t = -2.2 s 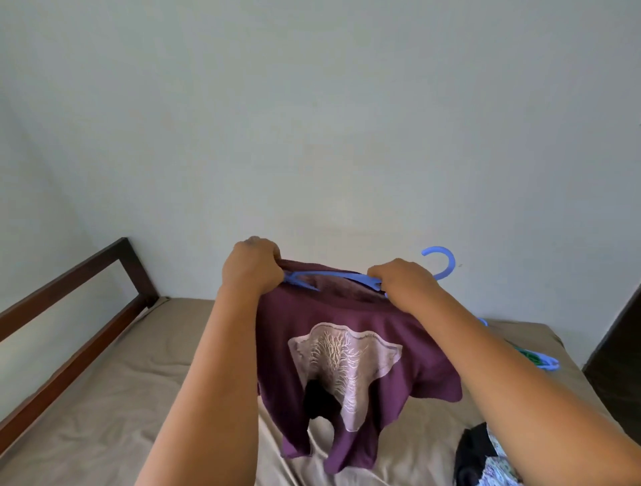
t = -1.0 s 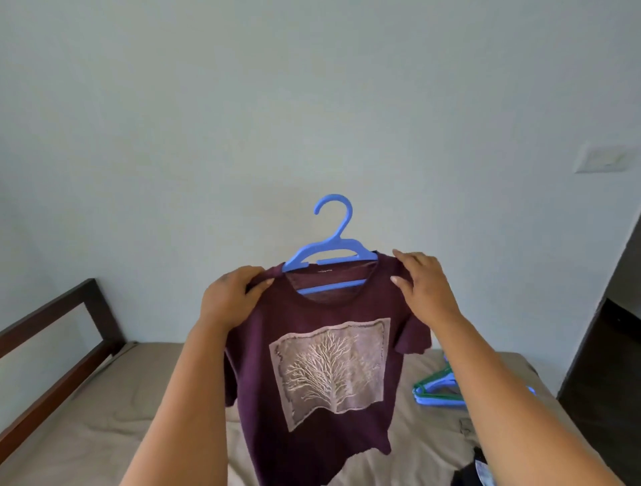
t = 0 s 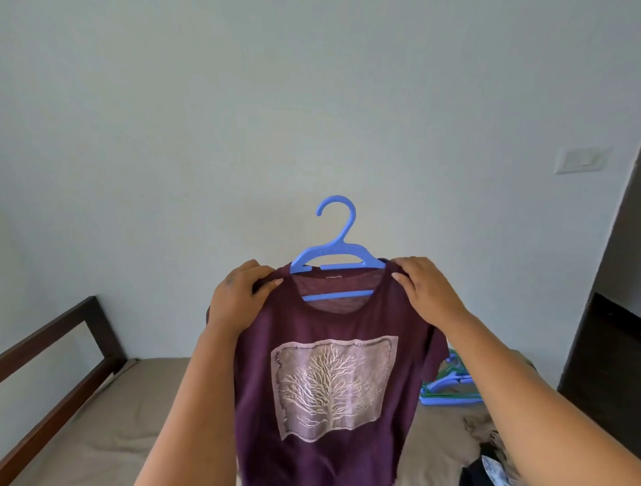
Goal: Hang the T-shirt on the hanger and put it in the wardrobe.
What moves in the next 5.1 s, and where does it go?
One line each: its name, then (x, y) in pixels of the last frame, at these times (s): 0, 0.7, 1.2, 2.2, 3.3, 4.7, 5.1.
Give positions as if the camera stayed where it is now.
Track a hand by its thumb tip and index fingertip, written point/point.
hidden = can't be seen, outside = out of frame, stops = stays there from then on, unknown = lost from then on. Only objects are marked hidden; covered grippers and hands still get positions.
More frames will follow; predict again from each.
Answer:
maroon T-shirt with tree print: (329, 381) (373, 405) outside hidden hidden hidden hidden
blue plastic hanger: (338, 251) (373, 293) outside hidden hidden hidden hidden
left hand: (277, 277)/(276, 277) (298, 310)/(299, 318) (437, 386)/(420, 366) unknown
right hand: (394, 274)/(394, 264) (449, 319)/(453, 314) outside unknown

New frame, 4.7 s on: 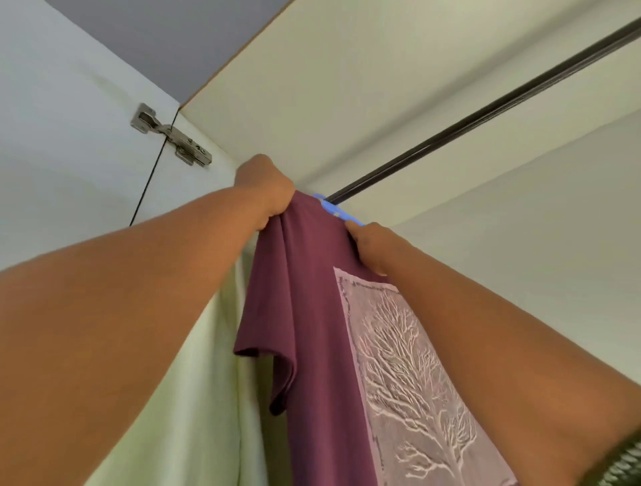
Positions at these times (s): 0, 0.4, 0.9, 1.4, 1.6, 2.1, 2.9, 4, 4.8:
maroon T-shirt with tree print: (366, 371) (339, 404) (351, 431) hidden hidden hidden hidden hidden hidden
blue plastic hanger: (339, 211) (328, 235) (325, 227) hidden hidden hidden hidden hidden hidden
left hand: (276, 186)/(276, 189) (273, 231)/(257, 205) (179, 235)/(170, 185) unknown
right hand: (356, 236)/(345, 231) (345, 284)/(341, 265) (211, 255)/(225, 238) unknown

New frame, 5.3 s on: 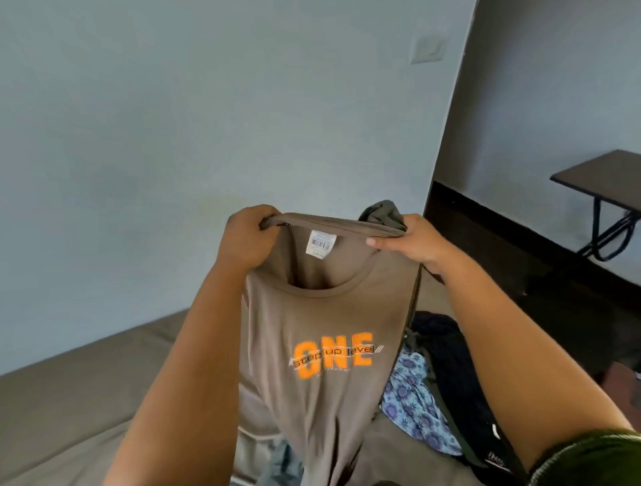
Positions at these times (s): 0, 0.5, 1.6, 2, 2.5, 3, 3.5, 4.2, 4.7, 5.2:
brown T-shirt with orange print: (325, 346) (299, 351) (319, 360) (324, 348) (276, 339) (246, 385) (242, 342) (264, 348) (256, 329) (261, 327)
green plastic hanger: (359, 272) (359, 272) (355, 273) (327, 276) (291, 261) (286, 185) (254, 258) (273, 263) (267, 232) (272, 231)
olive T-shirt with white lettering: (386, 215) (451, 315) (408, 360) stops
left hand: (269, 225)/(283, 223) (301, 261)/(302, 267) (297, 307)/(299, 313) (308, 283)/(307, 289) (276, 228)/(277, 224) (203, 242)/(185, 256) (217, 221)/(204, 240) (215, 219)/(202, 218) (182, 285)/(126, 262) (141, 223)/(148, 224)
right hand: (365, 243)/(370, 233) (447, 239)/(468, 241) (343, 288)/(340, 288) (317, 293)/(314, 296) (300, 261)/(293, 252) (308, 191)/(306, 197) (266, 260)/(276, 265) (269, 252)/(268, 259) (265, 223)/(270, 231) (277, 227)/(284, 235)

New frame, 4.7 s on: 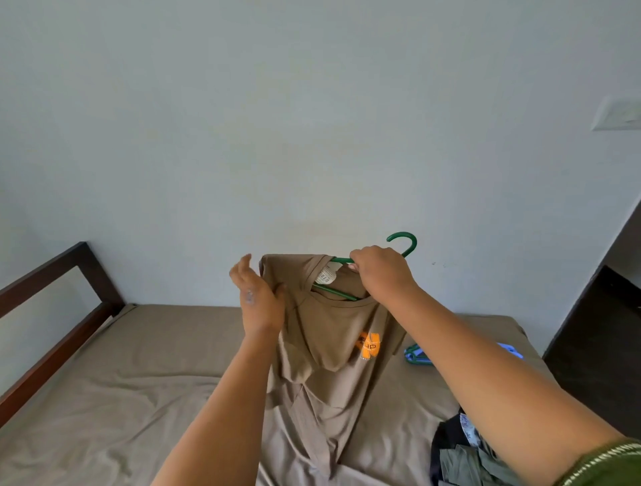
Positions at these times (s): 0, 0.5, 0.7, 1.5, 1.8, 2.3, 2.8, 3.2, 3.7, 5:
brown T-shirt with orange print: (325, 351) (329, 350) (329, 360) (335, 337) (334, 326) (351, 313) (347, 309) (340, 289) (360, 293) (348, 288)
green plastic hanger: (361, 269) (365, 269) (363, 269) (359, 229) (346, 210) (344, 188) (353, 183) (360, 171) (387, 156) (348, 176)
left hand: (281, 288)/(253, 258) (270, 234)/(275, 236) (251, 225)/(255, 228) (279, 231)/(273, 240) (280, 223)/(279, 231) (273, 200)/(275, 201) (284, 201)/(276, 215) (290, 188)/(283, 190) (243, 176)/(250, 179) (322, 170)/(320, 180)
right hand: (360, 260)/(362, 269) (370, 267)/(373, 276) (362, 264)/(365, 273) (392, 263)/(395, 258) (403, 228)/(402, 226) (418, 209)/(407, 224) (416, 211)/(421, 193) (419, 181)/(418, 190) (446, 171)/(446, 185) (438, 188)/(429, 181)

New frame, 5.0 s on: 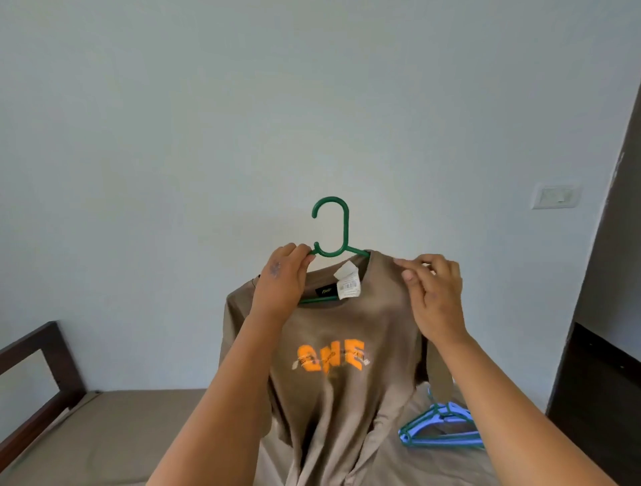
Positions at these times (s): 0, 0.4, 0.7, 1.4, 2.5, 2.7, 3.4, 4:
brown T-shirt with orange print: (335, 366) (315, 395) (329, 418) outside hidden hidden hidden hidden
green plastic hanger: (330, 259) (324, 279) (338, 300) outside hidden hidden hidden hidden
left hand: (308, 254)/(306, 262) (300, 274)/(298, 279) (306, 329)/(286, 299) outside unknown
right hand: (409, 268)/(401, 261) (388, 288)/(384, 298) (418, 314)/(414, 326) outside unknown

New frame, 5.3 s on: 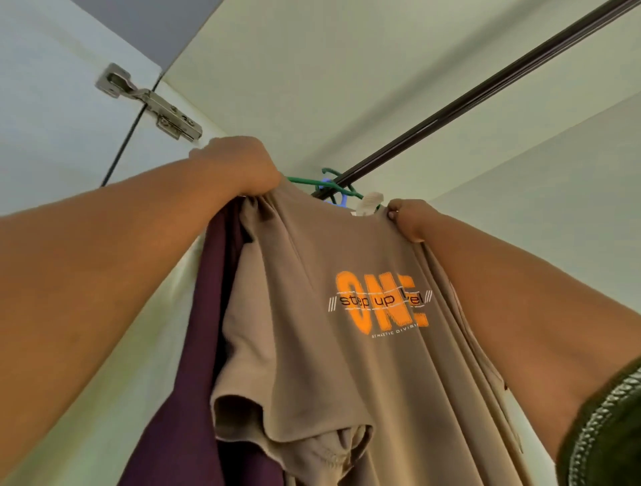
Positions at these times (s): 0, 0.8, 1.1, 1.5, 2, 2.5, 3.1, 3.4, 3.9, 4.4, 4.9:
green plastic hanger: (334, 187) (351, 189) (351, 189) hidden hidden hidden hidden hidden hidden hidden hidden
left hand: (266, 175)/(249, 177) (308, 303)/(303, 177) unknown
right hand: (396, 207)/(394, 209) (375, 266)/(391, 250) unknown

